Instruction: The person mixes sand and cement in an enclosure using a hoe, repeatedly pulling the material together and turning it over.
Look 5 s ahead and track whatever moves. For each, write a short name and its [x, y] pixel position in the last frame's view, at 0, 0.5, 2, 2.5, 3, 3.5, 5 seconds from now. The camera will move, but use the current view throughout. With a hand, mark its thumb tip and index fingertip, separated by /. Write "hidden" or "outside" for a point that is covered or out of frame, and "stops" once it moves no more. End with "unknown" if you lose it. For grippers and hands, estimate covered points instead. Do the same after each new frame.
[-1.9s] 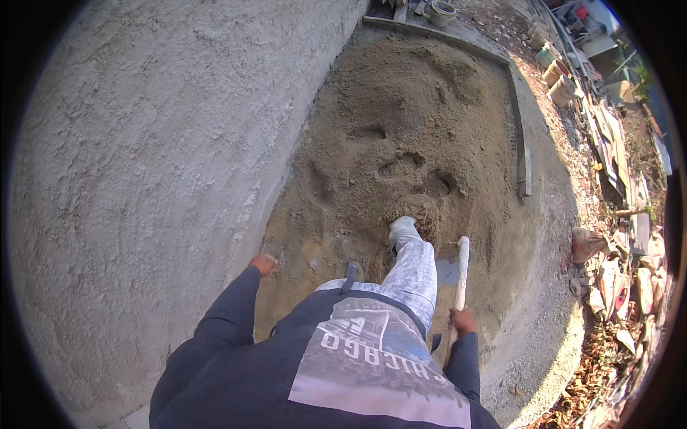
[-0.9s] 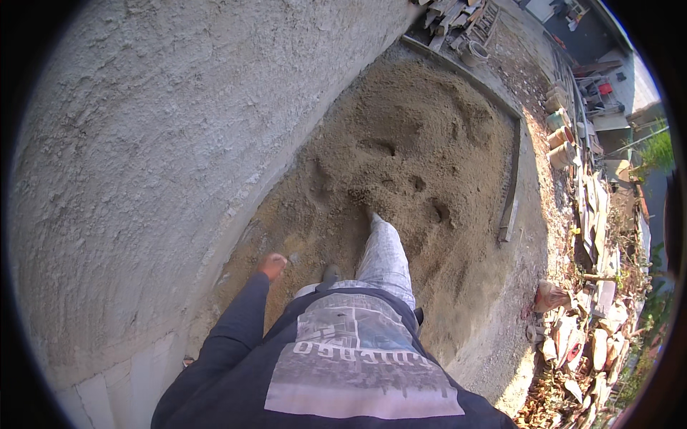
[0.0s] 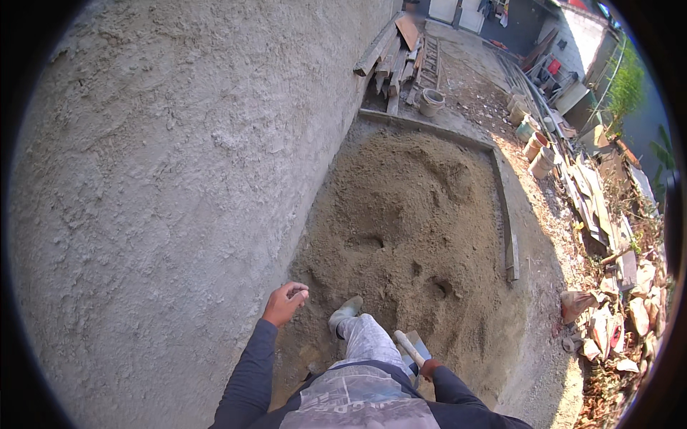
wooden-handled hoe: [415, 355] [402, 336] [398, 324] [529, 207] [429, 246] [425, 248] [411, 200]
left hand: [304, 294]/[305, 292] [289, 299]/[287, 305] [401, 142]/[403, 155] [473, 234]/[469, 232] [389, 262]/[381, 262] [349, 254]/[347, 254] [381, 202]/[381, 201]
right hand: [417, 373]/[422, 374] [407, 357]/[413, 361] [381, 327]/[382, 340] [518, 191]/[521, 202] [425, 244]/[425, 249] [417, 223]/[420, 230] [414, 201]/[413, 203]

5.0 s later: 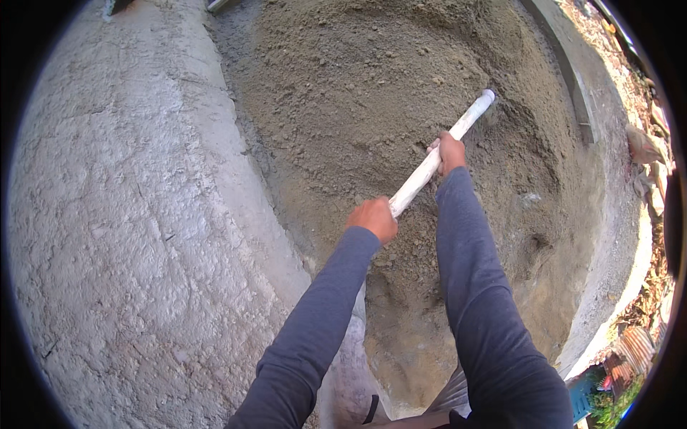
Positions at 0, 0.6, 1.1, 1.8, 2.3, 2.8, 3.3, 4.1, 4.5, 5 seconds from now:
wooden-handled hoe: [442, 150] [401, 200] [457, 200] [546, 184] [459, 244] [515, 194] [415, 202] [625, 308] [513, 361] [551, 346]
left hand: [394, 222]/[388, 209] [308, 313]/[301, 307] [441, 290]/[428, 284] [464, 288]/[452, 278] [415, 359]/[400, 352] [402, 294]/[396, 285] [353, 314]/[340, 305] [550, 384]/[553, 369] [358, 373]/[356, 371] [515, 359]/[509, 356]
right hand: [440, 132]/[440, 137] [356, 236]/[364, 227] [450, 176]/[451, 183] [526, 215]/[534, 206] [446, 253]/[450, 253] [494, 206]/[500, 202] [404, 195]/[404, 198] [622, 305]/[620, 308] [504, 373]/[504, 371] [545, 360]/[546, 355]

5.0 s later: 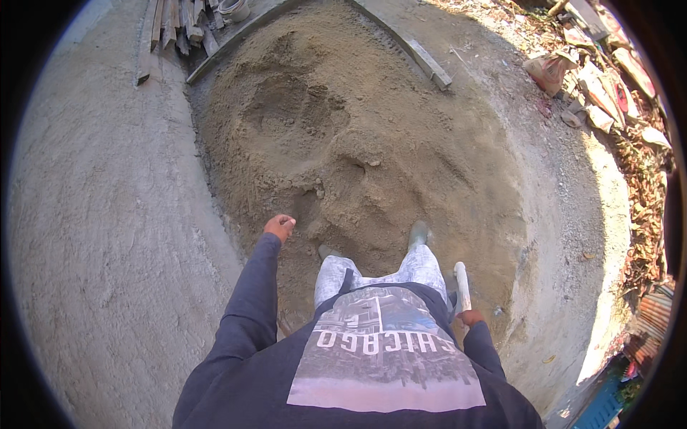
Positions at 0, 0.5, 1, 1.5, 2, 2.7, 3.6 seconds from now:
wooden-handled hoe: [464, 298] [534, 202] [489, 268] [520, 245] [546, 222] [546, 108] outside
left hand: [293, 221]/[293, 222] [302, 302]/[300, 301] [336, 306]/[334, 306] [365, 238]/[363, 238] [381, 250]/[382, 256] [480, 120]/[472, 118] outside/[334, 6]
right hand: [455, 316]/[463, 314] [534, 224]/[540, 222] [486, 292]/[493, 290] [488, 338]/[492, 337] [546, 242]/[552, 241] [548, 124]/[553, 128] outside

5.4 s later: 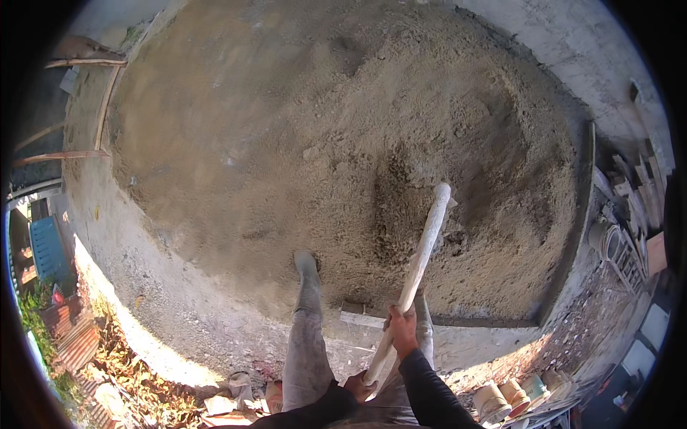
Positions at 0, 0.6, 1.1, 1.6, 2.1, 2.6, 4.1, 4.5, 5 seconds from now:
wooden-handled hoe: [414, 277] [393, 148] [424, 275] [437, 169] [369, 271] [398, 149] [438, 300] [496, 184] [394, 219]
left hand: [379, 383]/[373, 373] [373, 229]/[362, 221] [372, 382]/[366, 374] [425, 255]/[418, 252] [308, 369]/[303, 359] [367, 256]/[361, 252] [379, 396]/[374, 384] [416, 281]/[414, 268] [376, 316]/[371, 314]
right hand: [391, 306]/[395, 305] [386, 145]/[390, 149] [399, 305]/[404, 302] [428, 166]/[430, 170] [339, 291]/[347, 289] [382, 155]/[388, 158] [418, 320]/[420, 319] [470, 205]/[476, 203] [383, 221]/[386, 229]

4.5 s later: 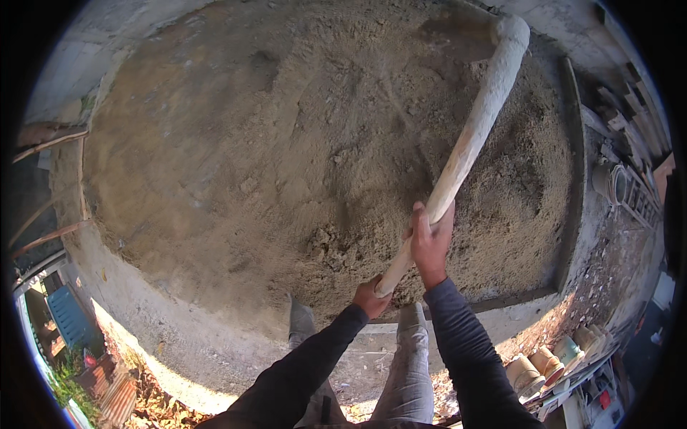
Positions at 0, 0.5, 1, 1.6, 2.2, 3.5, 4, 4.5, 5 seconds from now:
wooden-handled hoe: [459, 163] [350, 231] [291, 316] [459, 332] [535, 362] [590, 218] [571, 239] [616, 186] [533, 252]
left hand: [391, 292]/[387, 278] [347, 339]/[345, 336] [236, 389]/[234, 380] outside/[317, 428] outside/[485, 423] [602, 220]/[586, 217] [595, 287]/[588, 290] [591, 265]/[584, 260] [561, 299]/[551, 298]
right hand: [420, 206]/[431, 198] [339, 235]/[347, 241] [257, 330]/[258, 334] [465, 368]/[458, 364] [543, 319]/[532, 319] [618, 146]/[595, 131] [575, 258]/[574, 256] [622, 236]/[619, 226] [527, 258]/[529, 258]

